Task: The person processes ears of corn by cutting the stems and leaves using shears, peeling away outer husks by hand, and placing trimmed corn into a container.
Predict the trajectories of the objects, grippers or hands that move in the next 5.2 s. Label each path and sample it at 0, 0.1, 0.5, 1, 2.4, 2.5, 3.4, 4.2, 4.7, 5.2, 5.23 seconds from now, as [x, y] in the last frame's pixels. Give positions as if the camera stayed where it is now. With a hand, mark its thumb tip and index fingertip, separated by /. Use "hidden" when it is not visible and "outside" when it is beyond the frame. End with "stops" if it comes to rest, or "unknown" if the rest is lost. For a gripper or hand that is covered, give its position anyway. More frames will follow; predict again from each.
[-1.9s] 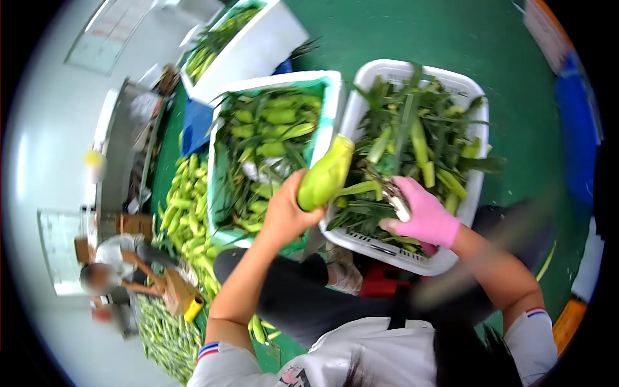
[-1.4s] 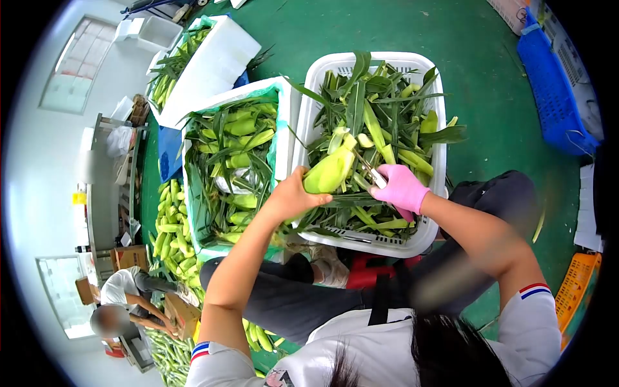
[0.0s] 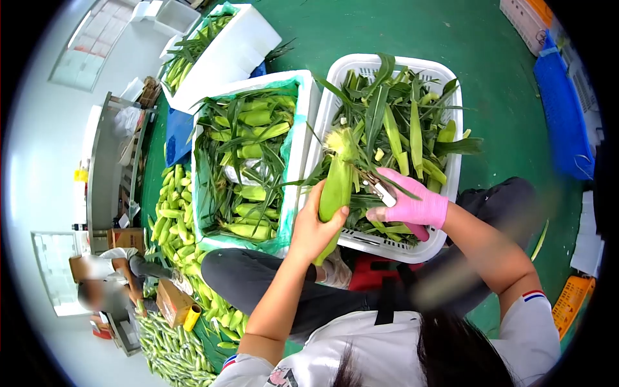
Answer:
pruning shears with pink and white handles: [379, 189] [382, 191] [379, 175] [389, 169] [394, 161] [404, 159] [397, 164] [390, 179] [399, 158] [408, 164] [412, 160]
ear of corn in green husk: [335, 196] [333, 201] [306, 209] [312, 217] [331, 154] [354, 156] [338, 157] [314, 160] [323, 155] [336, 160] [334, 166]
left hand: [346, 208]/[327, 182] [344, 216]/[328, 186] [306, 221]/[324, 192] [295, 195]/[332, 199] [315, 163]/[331, 161] [350, 176]/[344, 155] [335, 186]/[332, 166] [312, 156]/[312, 143] [299, 156]/[319, 140] [312, 162]/[330, 142] [310, 163]/[333, 144]
right hand: [371, 218]/[373, 175] [373, 219]/[370, 176] [379, 205]/[380, 204] [387, 190]/[380, 189] [384, 190]/[386, 152] [396, 187]/[398, 147] [393, 189]/[392, 187] [378, 195]/[373, 182] [392, 181]/[388, 183] [401, 180]/[391, 180] [402, 179]/[394, 174]

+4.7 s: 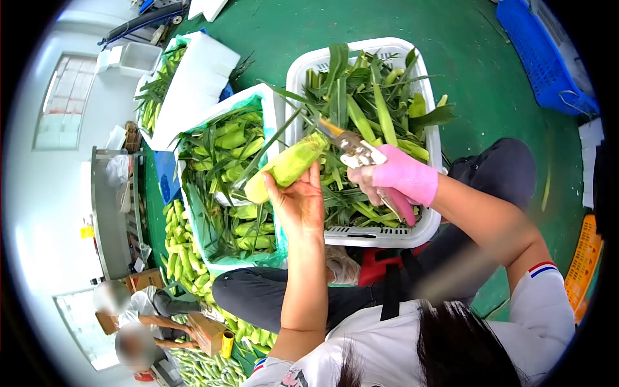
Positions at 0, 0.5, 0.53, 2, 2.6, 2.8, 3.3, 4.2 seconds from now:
pruning shears with pink and white handles: [358, 152] [368, 156] [373, 150] [337, 196] [350, 177] [372, 168] [353, 171] [380, 145]
ear of corn in green husk: [286, 167] [298, 170] [297, 176] hidden hidden hidden hidden hidden
ear of corn in green husk: hidden hidden hidden hidden [248, 211] [250, 211] [253, 211] [305, 162]
left hand: [262, 175]/[280, 153] [273, 179]/[290, 153] [272, 180]/[293, 154] [243, 205]/[251, 209] [238, 209]/[242, 207] [240, 195]/[246, 192] [239, 205]/[238, 212] [307, 154]/[298, 143]
right hand: [354, 178]/[355, 180] [363, 175]/[356, 176] [364, 173]/[358, 169] [341, 188]/[331, 198] [353, 174]/[341, 181] [382, 163]/[366, 166] [354, 172]/[346, 175] [377, 171]/[379, 119]

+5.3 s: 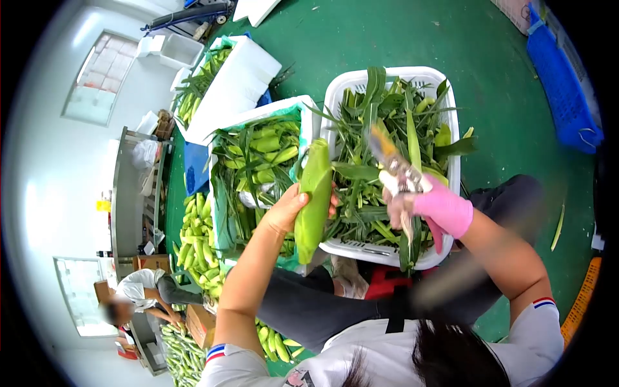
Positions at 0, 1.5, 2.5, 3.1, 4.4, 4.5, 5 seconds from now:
pruning shears with pink and white handles: [401, 176] [388, 176] [400, 143] [404, 159] [383, 169] [392, 170] [391, 178]
ear of corn in green husk: [312, 201] [307, 190] [366, 138] [257, 199] hidden hidden hidden
ear of corn in green husk: hidden hidden hidden hidden [331, 177] [347, 171] [336, 198]
left hand: [306, 195]/[333, 183] [263, 194]/[291, 176] [323, 168]/[322, 163] [240, 188]/[260, 185] [328, 191]/[328, 183] [354, 208]/[331, 174] [334, 206]/[333, 192]
right hand: [398, 203]/[389, 197] [381, 190]/[378, 192] [381, 165]/[382, 144] [398, 171]/[396, 150] [376, 196]/[382, 159] [387, 196]/[391, 150] [387, 199]/[387, 199]

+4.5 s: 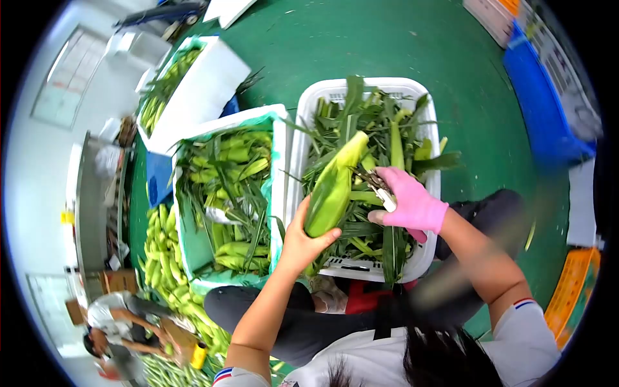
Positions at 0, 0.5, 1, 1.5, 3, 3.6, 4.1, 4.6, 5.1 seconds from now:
pruning shears with pink and white handles: [380, 191] [377, 199] [366, 194] [384, 194] [378, 242] [403, 167] [369, 217] [366, 221] [353, 211]
ear of corn in green husk: [331, 192] [316, 219] [322, 213] [330, 181] [322, 251] [353, 290] [335, 243] [323, 271] [186, 270]
left hand: [339, 231]/[312, 195] [317, 230]/[312, 212] [321, 214]/[321, 189] [308, 173]/[316, 161] [315, 272]/[341, 235] [334, 324]/[371, 284] [330, 248]/[331, 220] [354, 282]/[338, 241] [171, 264]/[187, 261]
right hand: [375, 219]/[378, 170] [374, 221]/[373, 220] [366, 232]/[355, 202] [374, 216]/[373, 192] [377, 271]/[370, 250] [390, 177]/[387, 186] [358, 248]/[357, 233] [348, 262]/[338, 243] [353, 203]/[345, 206]

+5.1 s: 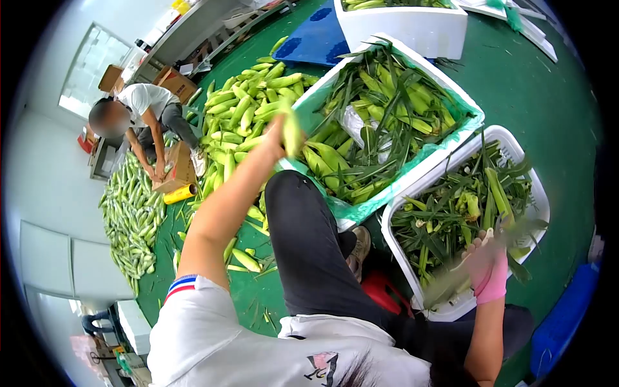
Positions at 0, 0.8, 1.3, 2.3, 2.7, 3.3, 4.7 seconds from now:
pruning shears with pink and white handles: [486, 242] [503, 242] [497, 260] [494, 271] [493, 273] [482, 262] [513, 257]
ear of corn in green husk: hidden [331, 188] [353, 202] [466, 241] [461, 234] [466, 172] [478, 250]
left hand: [283, 113]/[297, 126] [342, 151]/[342, 136] [379, 187]/[366, 185] [461, 266]/[472, 231] [458, 253]/[467, 226] [467, 157]/[463, 149] [462, 259]/[484, 235]
right hand: [494, 238]/[483, 232] [503, 248]/[492, 235] [494, 267]/[482, 254] [482, 286]/[482, 276] [480, 298]/[480, 262] [474, 273]/[464, 262] [498, 271]/[495, 257]

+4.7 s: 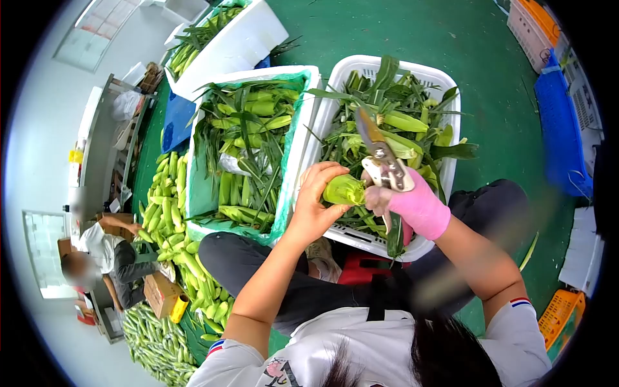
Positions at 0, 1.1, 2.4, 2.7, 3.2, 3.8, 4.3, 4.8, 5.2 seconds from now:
pruning shears with pink and white handles: [384, 164] [422, 135] [362, 166] [351, 194] [383, 209] [391, 217] [435, 194] [338, 271] [352, 194]
ear of corn in green husk: [343, 191] [344, 176] [319, 231] [334, 230] [339, 238] [339, 254] [355, 270] [340, 231] [188, 214]
left hand: [349, 205]/[344, 172] [303, 164]/[322, 168] [306, 223]/[346, 219] [324, 213]/[352, 217] [334, 240]/[336, 211] [342, 242]/[351, 222] [347, 240]/[361, 228] [333, 222]/[361, 221] [177, 206]/[185, 203]
right hand: [371, 193]/[366, 182] [430, 161]/[409, 142] [370, 191]/[362, 180] [350, 226]/[335, 207] [381, 251]/[364, 241] [374, 222]/[393, 247] [445, 214]/[440, 262] [346, 279]/[330, 266] [347, 216]/[343, 193]

